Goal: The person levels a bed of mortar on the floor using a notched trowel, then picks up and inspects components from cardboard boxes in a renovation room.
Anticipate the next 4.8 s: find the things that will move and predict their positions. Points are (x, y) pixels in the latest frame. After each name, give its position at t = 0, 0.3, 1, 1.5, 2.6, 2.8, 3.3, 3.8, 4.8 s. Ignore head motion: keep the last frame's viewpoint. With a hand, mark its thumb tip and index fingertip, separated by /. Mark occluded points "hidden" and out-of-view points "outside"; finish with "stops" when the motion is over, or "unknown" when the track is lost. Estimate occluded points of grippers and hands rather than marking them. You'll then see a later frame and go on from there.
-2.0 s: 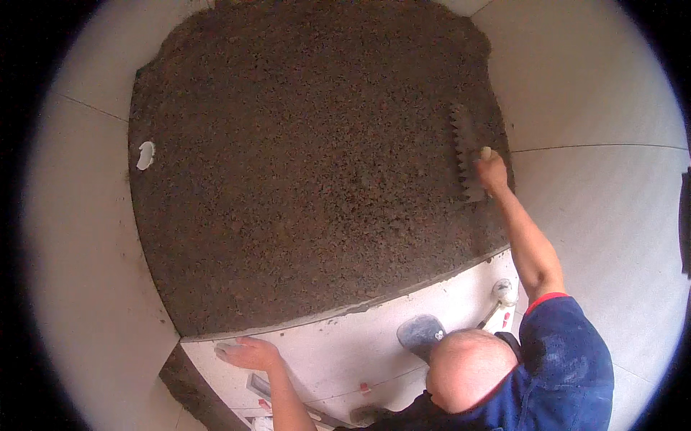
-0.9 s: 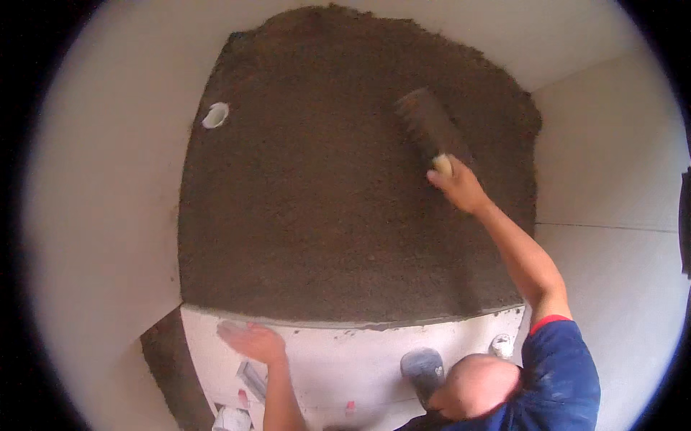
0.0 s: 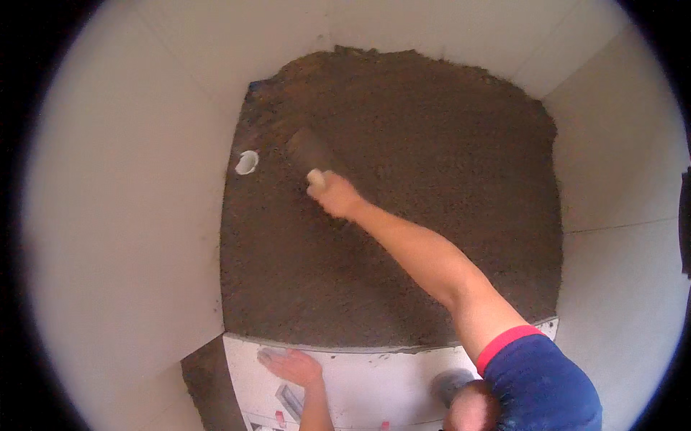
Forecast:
notched trowel: (317, 167) (482, 171) (538, 291) (533, 227) (537, 266) (534, 285) (532, 300) (531, 290) (530, 245)
left hand: (288, 349)/(264, 352) (282, 346)/(260, 348) (270, 337)/(253, 336) (267, 339)/(252, 340) (271, 339)/(253, 338) (269, 334)/(252, 334) (267, 337)/(250, 338) (261, 335)/(245, 336) (274, 340)/(255, 341)
right hand: (318, 191)/(329, 185) (471, 173)/(471, 176) (539, 285)/(535, 287) (541, 219)/(536, 221) (539, 246)/(536, 250) (542, 270)/(539, 273) (545, 291)/(541, 293) (540, 275)/(534, 279) (529, 244)/(529, 250)

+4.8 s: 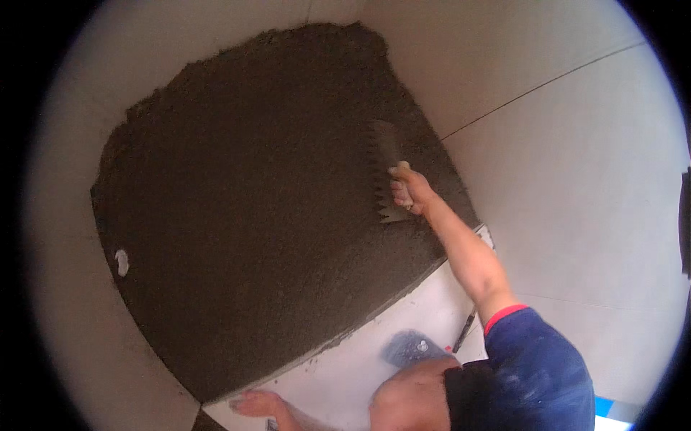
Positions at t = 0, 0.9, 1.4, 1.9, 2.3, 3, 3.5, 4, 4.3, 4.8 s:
notched trowel: (391, 175) (416, 209) (313, 266) (407, 258) (376, 288) (327, 289) (354, 196) (226, 342) (233, 172) (234, 96)
right hand: (389, 174)/(394, 179) (429, 217)/(433, 220) (346, 279)/(347, 265) (439, 272)/(436, 263) (407, 296)/(401, 287) (363, 310)/(361, 299) (364, 206)/(370, 203) (245, 355)/(250, 339) (232, 195)/(245, 194) (224, 80)/(226, 88)

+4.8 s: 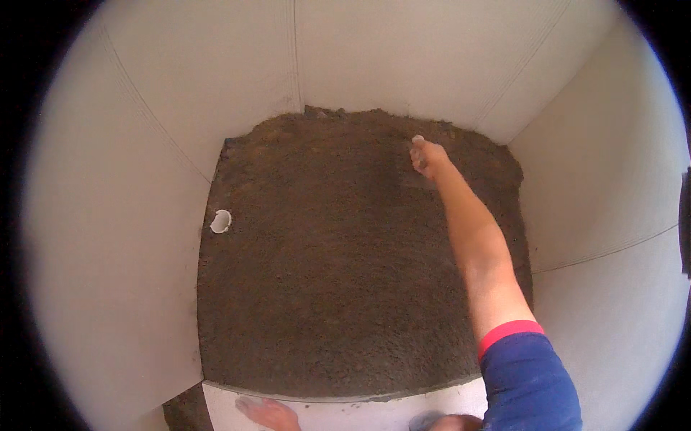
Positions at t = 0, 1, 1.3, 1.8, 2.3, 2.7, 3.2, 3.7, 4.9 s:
notched trowel: (417, 159) (536, 366) (541, 345) (524, 380) (499, 355) (506, 370) (496, 345) (496, 347) (484, 344)
left hand: (266, 400)/(242, 401) (254, 387)/(234, 389) (250, 385)/(231, 387) (249, 383)/(229, 387) (247, 376)/(229, 381) (236, 372)/(220, 372) (243, 371)/(222, 380) stops
right hand: (415, 141)/(412, 148) (524, 359)/(528, 359) (543, 350)/(543, 351) (530, 366)/(532, 375) (492, 361)/(493, 360) (505, 367)/(502, 368) (493, 344)/(490, 348) (492, 345)/(490, 349) (475, 337)/(474, 341)

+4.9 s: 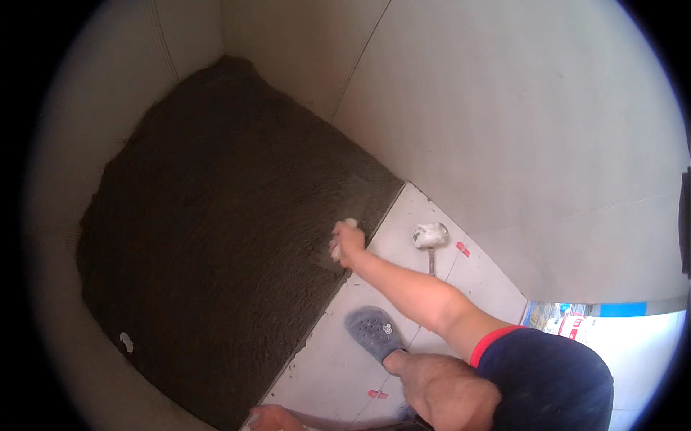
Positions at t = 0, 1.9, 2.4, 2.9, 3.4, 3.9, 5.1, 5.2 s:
notched trowel: (343, 224) (263, 291) (222, 331) (202, 353) (253, 163) (143, 294) (139, 288) (132, 311)
left hand: (249, 412)/(248, 430) (258, 409)/(255, 428) (258, 405)/(255, 423) (265, 414)/(262, 429) stops
right hand: (327, 228)/(330, 231) (292, 277)/(287, 268) (245, 318)/(245, 312) (225, 343)/(216, 332) (255, 140)/(259, 149) (146, 273)/(161, 272) (142, 265)/(155, 257) (133, 294)/(144, 284)

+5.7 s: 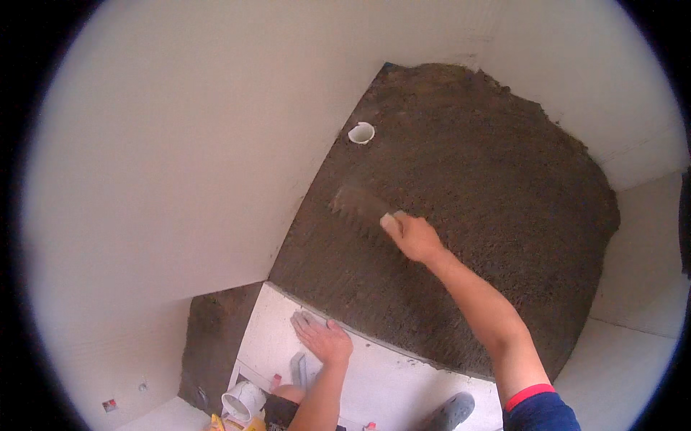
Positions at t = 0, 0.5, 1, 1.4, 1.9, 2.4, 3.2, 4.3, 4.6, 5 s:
notched trowel: (373, 213) (448, 328) (266, 363) (191, 345) (191, 345) hidden hidden hidden hidden hidden
left hand: (331, 321)/(303, 313) (340, 312)/(311, 304) (256, 354)/(255, 350) outside outside unknown
right hand: (388, 221)/(399, 225) (477, 333)/(484, 328) (290, 358)/(300, 341) (232, 331)/(228, 316) (574, 384)/(581, 383) unknown

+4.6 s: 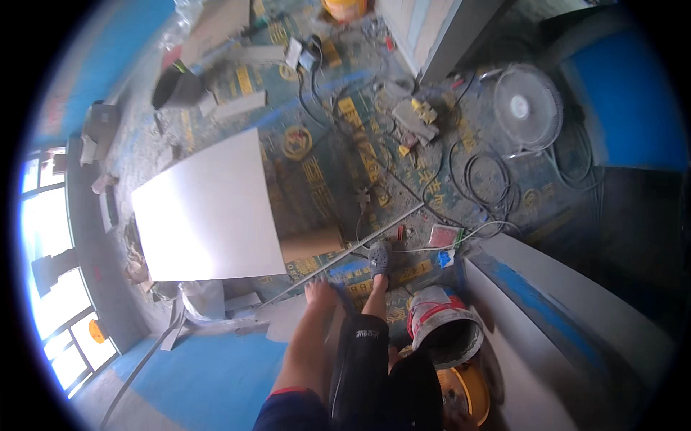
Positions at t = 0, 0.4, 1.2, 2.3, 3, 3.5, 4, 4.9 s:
long brown cardboard box: (311, 242) (299, 242) (462, 294) (258, 350) (240, 384) (174, 344) (115, 277) (87, 270)
left hand: (332, 290)/(323, 278) (331, 249)/(328, 223) (459, 382)/(500, 320) outside/(181, 322) (259, 424)/(213, 399) (164, 387)/(153, 370) (122, 338)/(109, 350) (93, 316)/(83, 338)
right hand: (450, 408)/(448, 408) (432, 396)/(430, 397) (489, 272)/(448, 277) (230, 243)/(246, 315) (201, 332)/(237, 366) (153, 280)/(189, 330) (124, 214)/(145, 272) (79, 203)/(94, 274)

